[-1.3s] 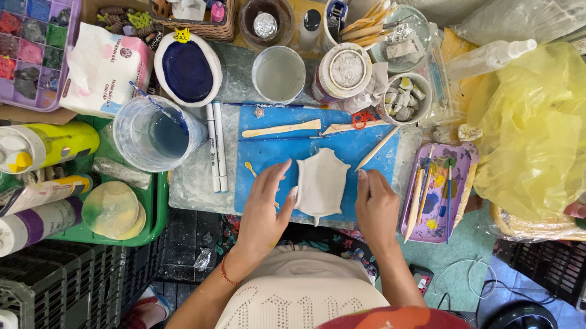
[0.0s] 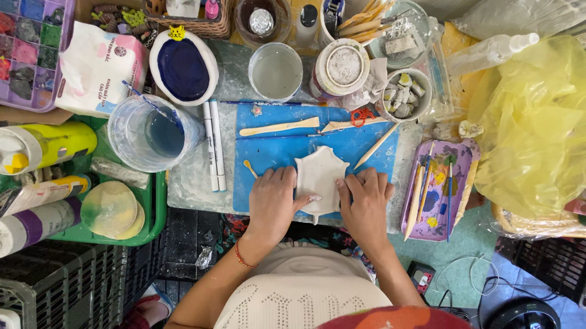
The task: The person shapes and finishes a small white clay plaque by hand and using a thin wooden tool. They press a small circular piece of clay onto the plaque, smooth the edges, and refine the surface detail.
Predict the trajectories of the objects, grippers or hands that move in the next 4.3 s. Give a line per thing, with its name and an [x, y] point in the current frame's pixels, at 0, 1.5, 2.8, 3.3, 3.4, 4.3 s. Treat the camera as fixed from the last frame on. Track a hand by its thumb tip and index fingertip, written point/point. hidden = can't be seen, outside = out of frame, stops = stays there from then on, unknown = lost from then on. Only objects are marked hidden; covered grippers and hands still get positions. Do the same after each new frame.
left hand: [318, 199]/[292, 183] [295, 182]/[290, 179] [295, 192]/[289, 185] [291, 201]/[288, 191] [292, 202]/[287, 191] [294, 196]/[285, 189]
right hand: [338, 183]/[345, 187] [339, 184]/[343, 183] [340, 181]/[343, 184] [340, 182]/[343, 183] [339, 183]/[343, 183] [336, 197]/[348, 186]

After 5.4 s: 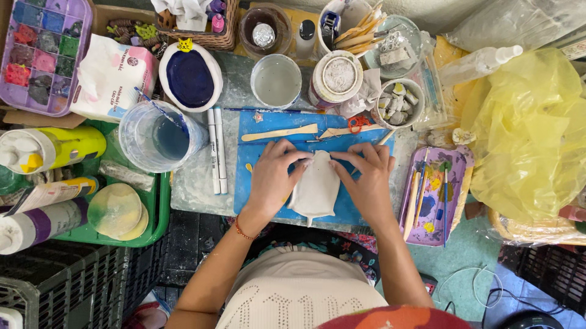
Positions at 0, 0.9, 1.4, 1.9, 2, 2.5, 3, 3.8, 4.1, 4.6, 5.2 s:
white clay plaque: [315, 186] [309, 193] [305, 203] [298, 217] stops
thin wooden tool with yellow tip: [249, 168] [249, 168] [249, 168] [249, 168] [249, 168] [249, 168] [247, 164] [244, 156] [243, 153] [245, 168] [257, 171]
left hand: [308, 164]/[310, 157] [307, 167]/[309, 158] [309, 166]/[308, 161] [300, 164]/[305, 160] [297, 159]/[298, 156] [289, 161]/[291, 157] [259, 157]/[258, 149] unknown
right hand: [331, 167]/[334, 157] [326, 175]/[327, 161] [326, 177]/[329, 165] [343, 177]/[340, 169] [343, 178]/[340, 171] [333, 179]/[334, 170] [312, 147]/[318, 140] [332, 151]/[339, 145] [322, 132]/[326, 126] [332, 162]/[336, 158] [344, 179]/[346, 173]

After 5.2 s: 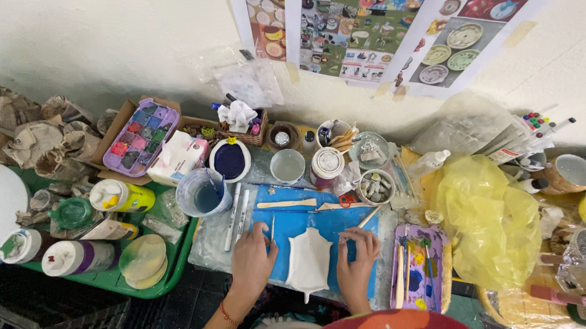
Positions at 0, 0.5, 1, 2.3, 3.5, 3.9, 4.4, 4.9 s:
left hand: [274, 244]/[265, 231] [297, 245]/[296, 227] [301, 233]/[296, 225] [283, 219]/[277, 221] [300, 247]/[301, 238] [302, 247]/[304, 238] [299, 246]/[296, 245] [268, 251]/[262, 235]
right hand: [342, 241]/[343, 236] [339, 237]/[340, 232] [330, 226]/[336, 225] unknown

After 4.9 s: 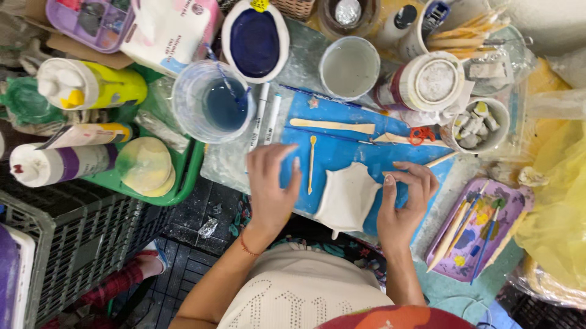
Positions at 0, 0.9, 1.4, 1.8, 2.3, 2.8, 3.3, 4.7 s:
white oval dish with dark blue interior and yellow cat figure: [255, 42] [255, 42] [255, 42] [255, 42] [255, 42] [255, 42] [251, 51] [356, 213]
left hand: [297, 165]/[293, 146] [312, 179]/[315, 167] [319, 180]/[307, 178] [310, 178]/[305, 175] [298, 171]/[301, 166] [296, 171]/[297, 164] [294, 169]/[294, 161] [305, 232]/[313, 196]
right hand: [388, 178]/[389, 177] [325, 188]/[330, 191] [336, 179]/[332, 182] [317, 179]/[320, 180] [305, 149]/[307, 119] [290, 58]/[300, 33] [279, 62]/[285, 38] [401, 238]/[411, 194]

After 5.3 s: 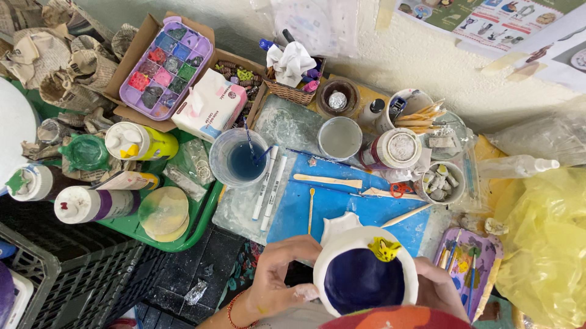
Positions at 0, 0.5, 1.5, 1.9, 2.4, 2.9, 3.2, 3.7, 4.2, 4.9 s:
white oval dish with dark blue interior and yellow cat figure: [365, 274] [353, 234] [345, 238] [309, 164] [278, 123] [273, 118] [277, 130] stops
left hand: [316, 295]/[324, 262] [316, 245]/[323, 225] [306, 253]/[314, 230] [288, 205]/[296, 186] [291, 210]/[284, 182] [293, 212]/[286, 184] [297, 213]/[293, 188] [320, 240]/[321, 218] [324, 242]/[329, 215] [323, 238]/[332, 214]
right hand: [410, 307]/[409, 268] [388, 253]/[390, 223] [375, 258]/[382, 227] [331, 179]/[331, 163] [295, 137]/[305, 123] [291, 129]/[296, 118] [290, 147]/[301, 125] [382, 219]/[370, 239] [345, 271]/[359, 268] [338, 269]/[356, 262]

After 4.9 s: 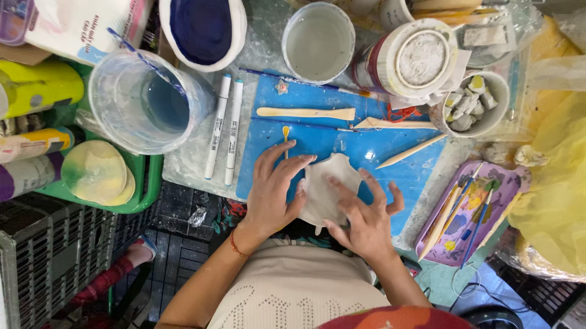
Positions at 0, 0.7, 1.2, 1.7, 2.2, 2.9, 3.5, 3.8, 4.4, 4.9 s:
left hand: [301, 183]/[309, 155] [298, 183]/[308, 153] [297, 183]/[305, 155] [298, 184]/[304, 154] [300, 184]/[306, 155] [299, 184]/[305, 155] [300, 184]/[305, 155] [300, 184]/[306, 155] [308, 197]/[324, 178] [310, 197]/[325, 175]
right hand: [322, 214]/[343, 205] [316, 219]/[339, 207] [316, 215]/[343, 208] [315, 217]/[342, 209] [311, 216]/[340, 208] [312, 217]/[342, 210] [311, 218]/[341, 209] [315, 217]/[343, 210] [387, 194]/[393, 195] [384, 192]/[392, 194]

